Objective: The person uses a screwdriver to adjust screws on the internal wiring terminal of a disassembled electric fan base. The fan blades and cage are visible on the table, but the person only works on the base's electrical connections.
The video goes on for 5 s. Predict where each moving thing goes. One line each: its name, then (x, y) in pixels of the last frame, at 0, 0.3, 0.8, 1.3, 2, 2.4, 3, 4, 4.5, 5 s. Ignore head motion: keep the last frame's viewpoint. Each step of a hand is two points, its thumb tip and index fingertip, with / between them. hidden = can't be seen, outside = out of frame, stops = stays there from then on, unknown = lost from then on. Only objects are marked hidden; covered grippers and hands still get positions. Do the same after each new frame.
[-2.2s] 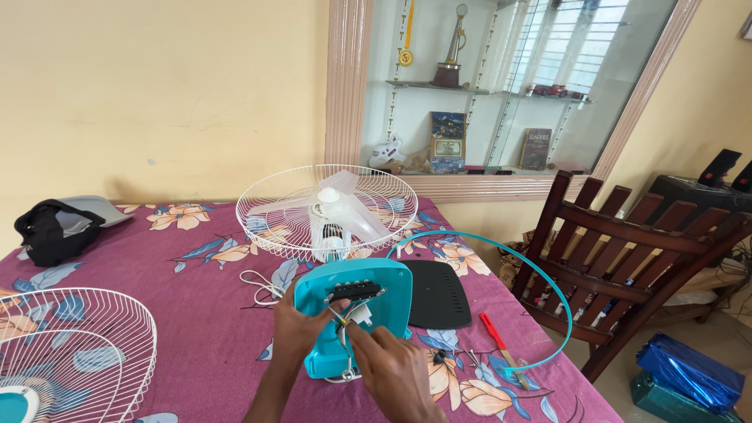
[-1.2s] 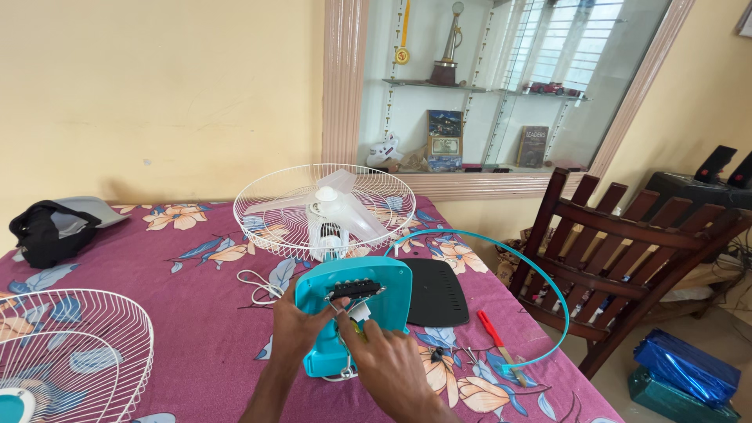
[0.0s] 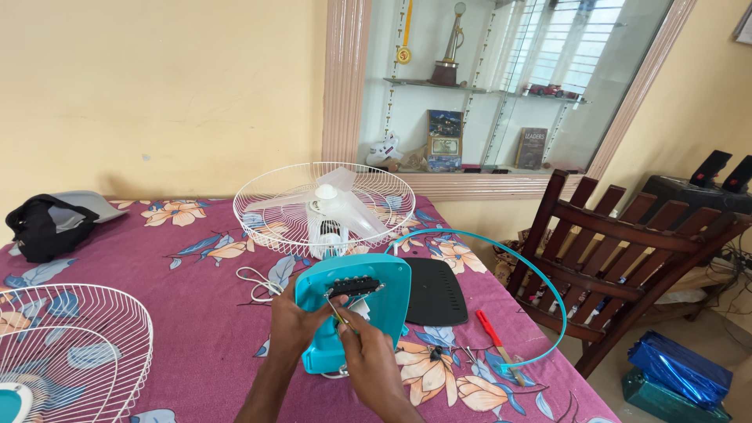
yellow-handled screwdriver: (342, 318) (340, 319) (343, 322) (346, 318) (402, 330) (351, 324) (344, 316) (343, 319) (340, 316) (348, 324)
left hand: (345, 301)/(325, 277) (343, 301)/(326, 279) (345, 303)/(325, 280) (338, 302)/(321, 278) (332, 308)/(288, 260) (304, 265)/(301, 247) (314, 259)/(334, 262) stops
right hand: (343, 325)/(337, 307) (346, 329)/(334, 314) (355, 324)/(339, 319) (359, 325)/(344, 320) (395, 336)/(398, 320) (362, 347)/(359, 325) (353, 339)/(351, 315) (351, 340)/(348, 318) (358, 342)/(347, 317) (354, 357)/(343, 313)

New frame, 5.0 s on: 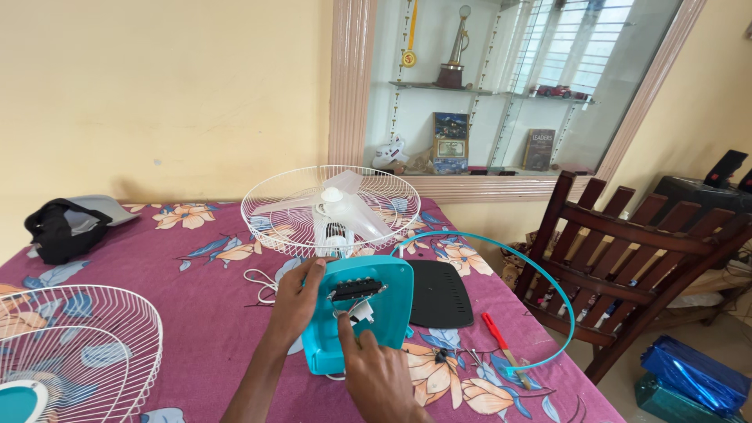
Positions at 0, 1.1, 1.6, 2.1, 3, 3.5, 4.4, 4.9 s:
yellow-handled screwdriver: (350, 325) (342, 330) (380, 334) (384, 324) (352, 320) (368, 331) (342, 320) (354, 324)
left hand: (320, 261)/(336, 262) (315, 260)/(334, 264) (327, 273)/(325, 263) (336, 300)/(326, 279) (339, 306)/(329, 283) stops
right hand: (357, 359)/(345, 315) (349, 340)/(338, 327) (373, 340)/(368, 323) (378, 329)/(375, 307) (362, 337)/(354, 312) (364, 335)/(361, 316) (349, 339)/(345, 316) (360, 346)/(344, 316)

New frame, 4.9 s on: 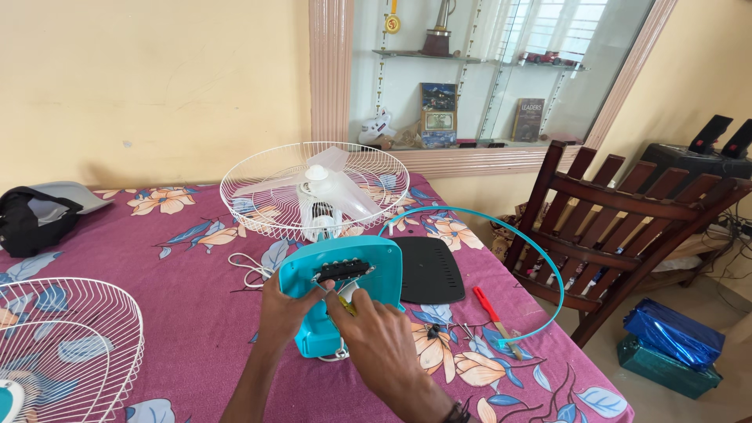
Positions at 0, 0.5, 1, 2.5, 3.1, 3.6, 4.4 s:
yellow-handled screwdriver: (344, 304) (346, 306) (335, 300) (330, 305) (361, 319) (363, 308) (333, 297)
right hand: (351, 326)/(333, 296) (355, 326)/(336, 293) (347, 329)/(338, 292) (338, 314)/(330, 309) (364, 317)/(355, 308) (354, 312)/(355, 294) (345, 320)/(336, 295)

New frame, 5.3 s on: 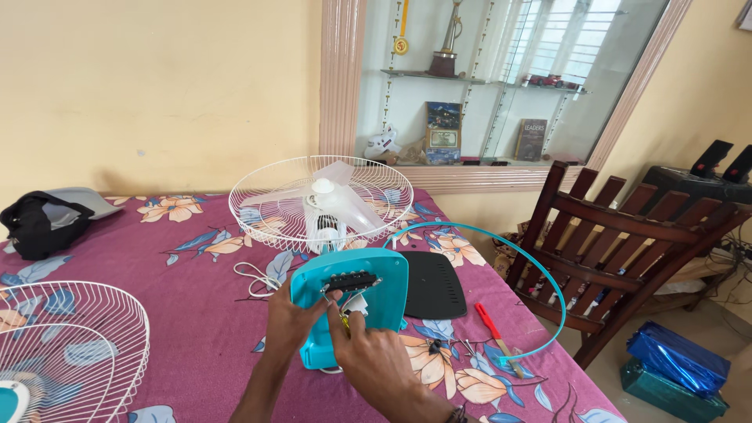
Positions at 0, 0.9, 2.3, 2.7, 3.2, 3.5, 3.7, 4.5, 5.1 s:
yellow-handled screwdriver: (342, 317) (348, 316) (338, 314) (338, 315) (367, 321) (387, 330) (403, 327) (395, 299) (389, 298)
left hand: (337, 295)/(322, 275) (338, 297)/(325, 276) (339, 295)/(324, 275) (335, 296)/(322, 279) (329, 295)/(317, 275) (325, 298)/(297, 268) (331, 295)/(290, 251) (359, 293)/(338, 252) (359, 296)/(338, 251)
right hand: (353, 342)/(339, 304) (361, 335)/(344, 293) (338, 322)/(335, 301) (340, 323)/(333, 307) (372, 327)/(363, 316) (392, 335)/(384, 318) (403, 331)/(401, 313) (397, 319)/(398, 297) (396, 319)/(395, 297)

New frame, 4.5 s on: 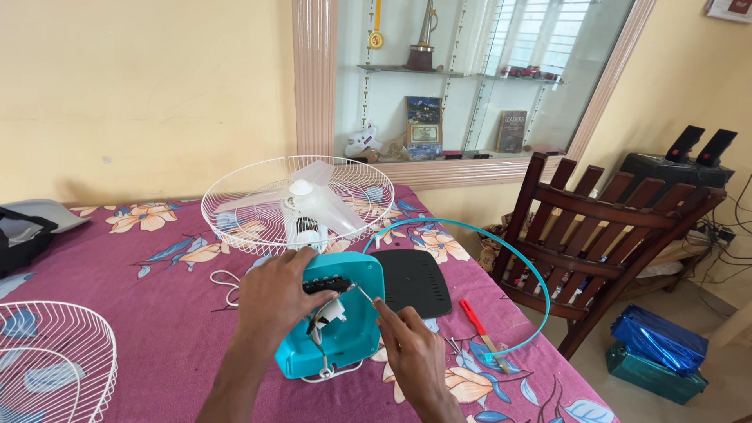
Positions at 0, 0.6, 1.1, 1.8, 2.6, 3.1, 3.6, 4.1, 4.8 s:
yellow-handled screwdriver: (375, 303) (369, 302) (368, 301) (366, 306) (362, 306) (364, 308) (388, 330) (382, 350) (361, 334)
left hand: (337, 299)/(313, 257) (337, 302)/(314, 256) (338, 300)/(315, 255) (335, 299)/(314, 252) (337, 298)/(315, 254) (329, 299)/(313, 248) (303, 295)/(249, 251) (333, 322)/(238, 295) (331, 317)/(251, 288)
right hand: (378, 324)/(378, 301) (377, 323)/(375, 301) (378, 324)/(373, 297) (367, 317)/(368, 298) (366, 312)/(351, 310) (372, 315)/(351, 312) (384, 337)/(377, 326) (376, 355)/(382, 347) (369, 358)/(365, 332)

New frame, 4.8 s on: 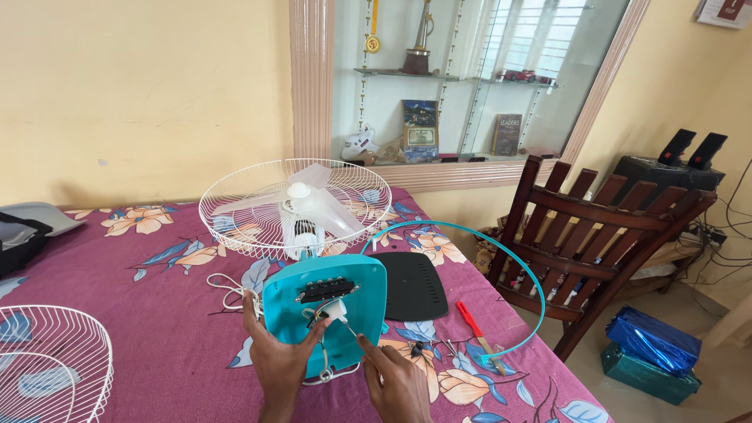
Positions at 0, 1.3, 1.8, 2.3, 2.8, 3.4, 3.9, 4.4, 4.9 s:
yellow-handled screwdriver: (357, 337) (354, 341) (354, 347) (378, 350) (354, 334) (352, 335) (354, 342) stops
left hand: (327, 321)/(247, 293) (322, 323)/(294, 299) (322, 323)/(291, 301) (322, 323)/(287, 301) (321, 323)/(290, 304) (321, 325)/(290, 297) stops
right hand: (366, 361)/(362, 335) (359, 354)/(357, 334) (366, 347)/(345, 338) (373, 354)/(372, 331) (364, 357)/(358, 330) (358, 358)/(355, 327) (357, 353)/(354, 331) (365, 350)/(350, 339) (371, 348)/(351, 339)

